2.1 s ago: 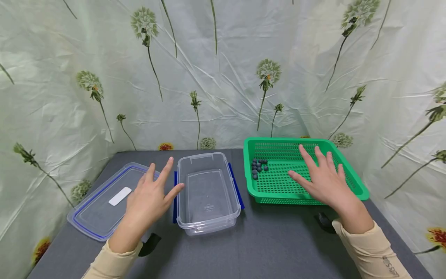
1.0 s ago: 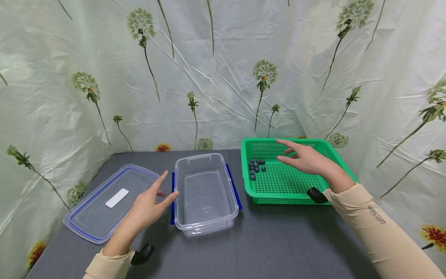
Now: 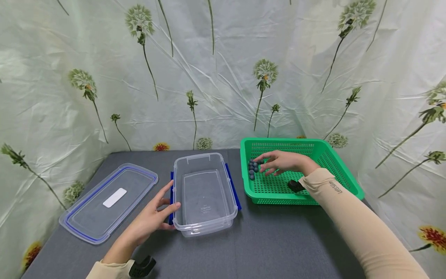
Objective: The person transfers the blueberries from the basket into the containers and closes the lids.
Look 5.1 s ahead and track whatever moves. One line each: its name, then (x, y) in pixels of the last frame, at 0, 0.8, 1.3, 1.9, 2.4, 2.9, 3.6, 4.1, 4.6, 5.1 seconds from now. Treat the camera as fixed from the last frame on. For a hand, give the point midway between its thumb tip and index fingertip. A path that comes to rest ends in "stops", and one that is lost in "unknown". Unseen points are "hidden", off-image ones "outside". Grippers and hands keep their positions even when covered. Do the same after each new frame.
blueberry: (252, 177) (252, 177) (252, 176) (253, 173) (257, 164) (246, 155) (215, 158) (202, 161) (194, 166) (205, 172)
right hand: (257, 166) (251, 176) (251, 177) (253, 175) (258, 166) (245, 157) (215, 160) (201, 162) (194, 168) (192, 167)

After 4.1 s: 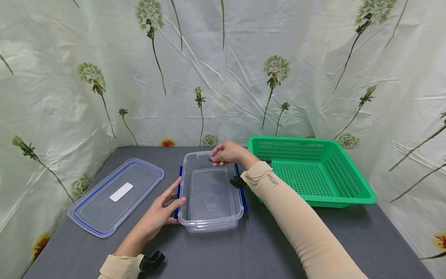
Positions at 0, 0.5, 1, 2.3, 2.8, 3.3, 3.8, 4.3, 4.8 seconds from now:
blueberry: (210, 159) (202, 164) (214, 170) stops
left hand: (180, 189) (180, 188) (180, 189) (181, 195) (181, 200) stops
right hand: (208, 160) (201, 165) (199, 165) (231, 140) (248, 139) (262, 145) (272, 154) (270, 163) (268, 167)

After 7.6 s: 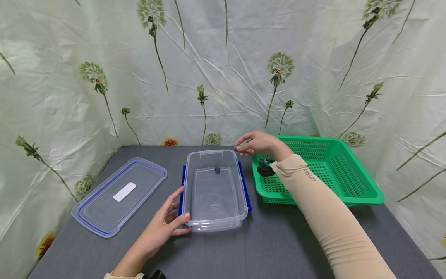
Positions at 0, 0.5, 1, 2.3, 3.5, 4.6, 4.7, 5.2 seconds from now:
blueberry: (237, 148) (223, 155) (216, 161) hidden (214, 167) stops
right hand: (234, 149) (221, 156) (213, 162) (207, 161) (233, 148) (261, 152) (260, 156) (261, 166)

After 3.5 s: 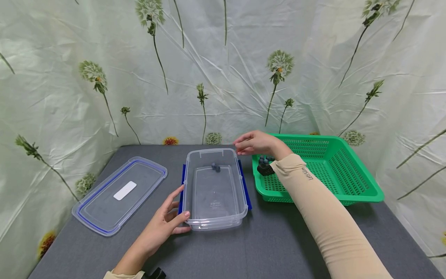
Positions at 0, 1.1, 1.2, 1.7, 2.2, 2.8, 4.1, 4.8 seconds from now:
blueberry: (262, 169) (262, 169) (262, 169) (262, 169) (262, 170) (262, 170) (261, 162) (260, 152)
right hand: (233, 147) (261, 151) (260, 155) (261, 165) (260, 169) (260, 170) (262, 161) (260, 152)

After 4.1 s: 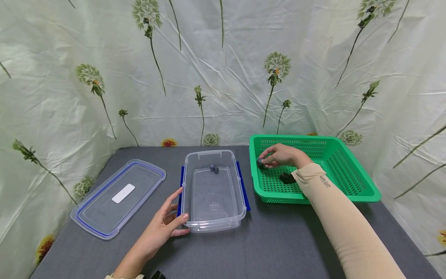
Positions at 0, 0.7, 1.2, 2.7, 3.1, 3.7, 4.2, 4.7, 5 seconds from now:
blueberry: (259, 164) (258, 154) (254, 150) (222, 153) (214, 160) (206, 167) (203, 172) (199, 173) (199, 173)
right hand: (260, 162) (258, 153) (254, 149) (221, 155) (212, 162) (204, 167) (201, 168) (204, 164) (207, 161)

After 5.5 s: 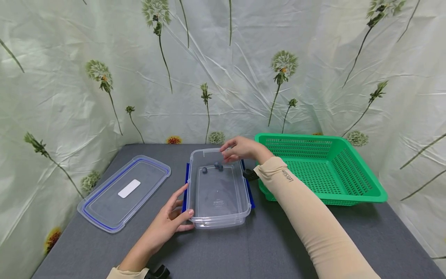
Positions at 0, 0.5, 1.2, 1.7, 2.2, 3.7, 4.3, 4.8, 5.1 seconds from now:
right hand: (219, 154) (228, 149) (244, 143) (255, 142) (265, 147) (267, 164) stops

